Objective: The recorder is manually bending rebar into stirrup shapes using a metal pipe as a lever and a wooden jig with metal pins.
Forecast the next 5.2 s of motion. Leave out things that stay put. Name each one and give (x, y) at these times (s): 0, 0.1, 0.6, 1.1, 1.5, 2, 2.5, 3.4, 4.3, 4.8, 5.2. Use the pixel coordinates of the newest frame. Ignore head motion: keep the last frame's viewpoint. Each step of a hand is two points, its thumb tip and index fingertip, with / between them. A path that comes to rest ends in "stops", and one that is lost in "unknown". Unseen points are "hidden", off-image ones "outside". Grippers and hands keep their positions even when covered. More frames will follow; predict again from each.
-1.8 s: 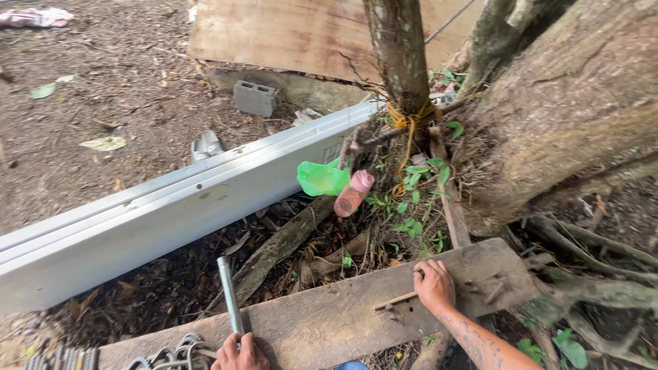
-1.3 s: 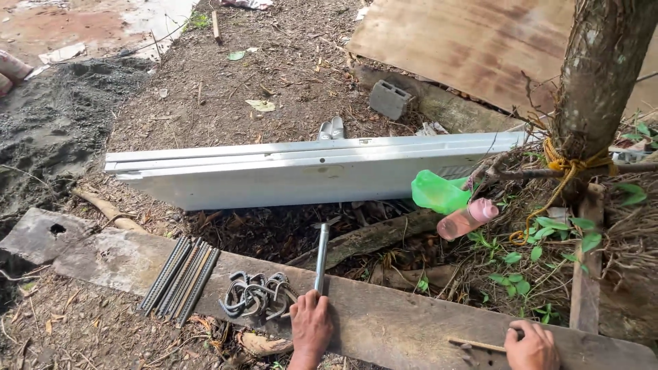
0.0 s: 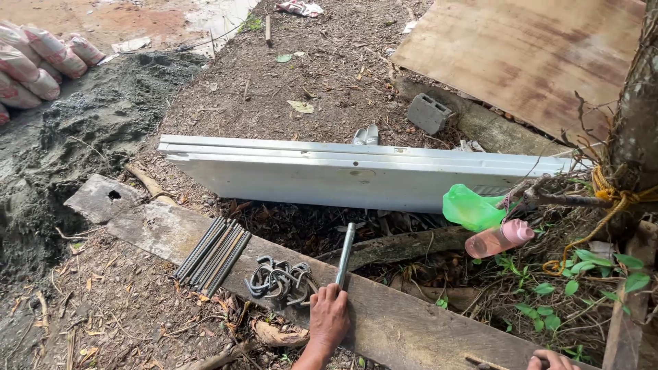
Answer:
short straight rebar piece: (491, 366) (491, 363) (492, 362) (493, 360) (506, 367) stops
right hand: (534, 356)/(539, 351) (534, 354)/(539, 349) (536, 331)/(541, 328) (536, 348)/(541, 348) (536, 355)/(539, 348) (535, 357)/(537, 351) (537, 361)/(540, 355) (539, 359)/(542, 353) (536, 355)/(539, 351) stops

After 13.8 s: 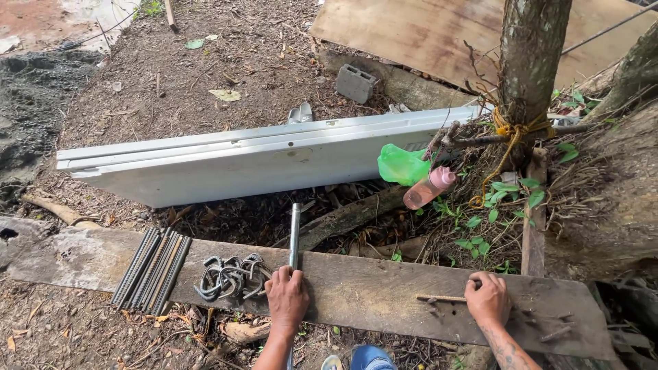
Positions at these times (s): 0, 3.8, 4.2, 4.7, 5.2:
silver metal pipe: (293, 267) (321, 271) (312, 283) (290, 288) (275, 283)
short straight rebar piece: (450, 299) (483, 279) (475, 280) (449, 280) (443, 278)
left hand: (301, 280)/(300, 277) (329, 277)/(330, 257) (315, 299)/(315, 274) (285, 325)/(275, 323) (278, 317)/(271, 319)
right hand: (472, 282)/(471, 280) (503, 263)/(506, 264) (495, 263)/(498, 264) (469, 262)/(471, 259) (482, 256)/(477, 252)

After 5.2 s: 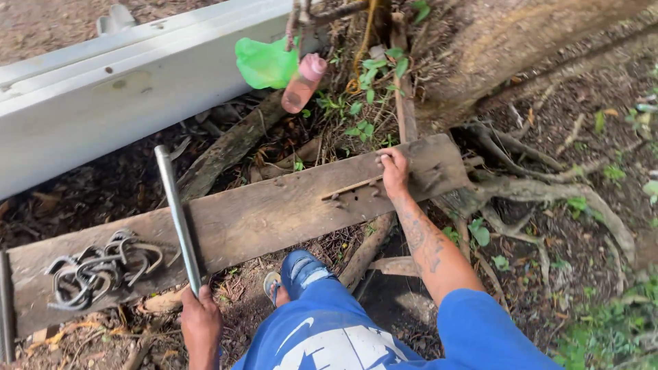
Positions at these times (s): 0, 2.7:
silver metal pipe: (188, 255) (272, 343)
short straight rebar piece: (356, 186) (327, 137)
left hand: (205, 285)/(200, 290) outside
right hand: (383, 155)/(379, 153) (336, 133)/(328, 126)

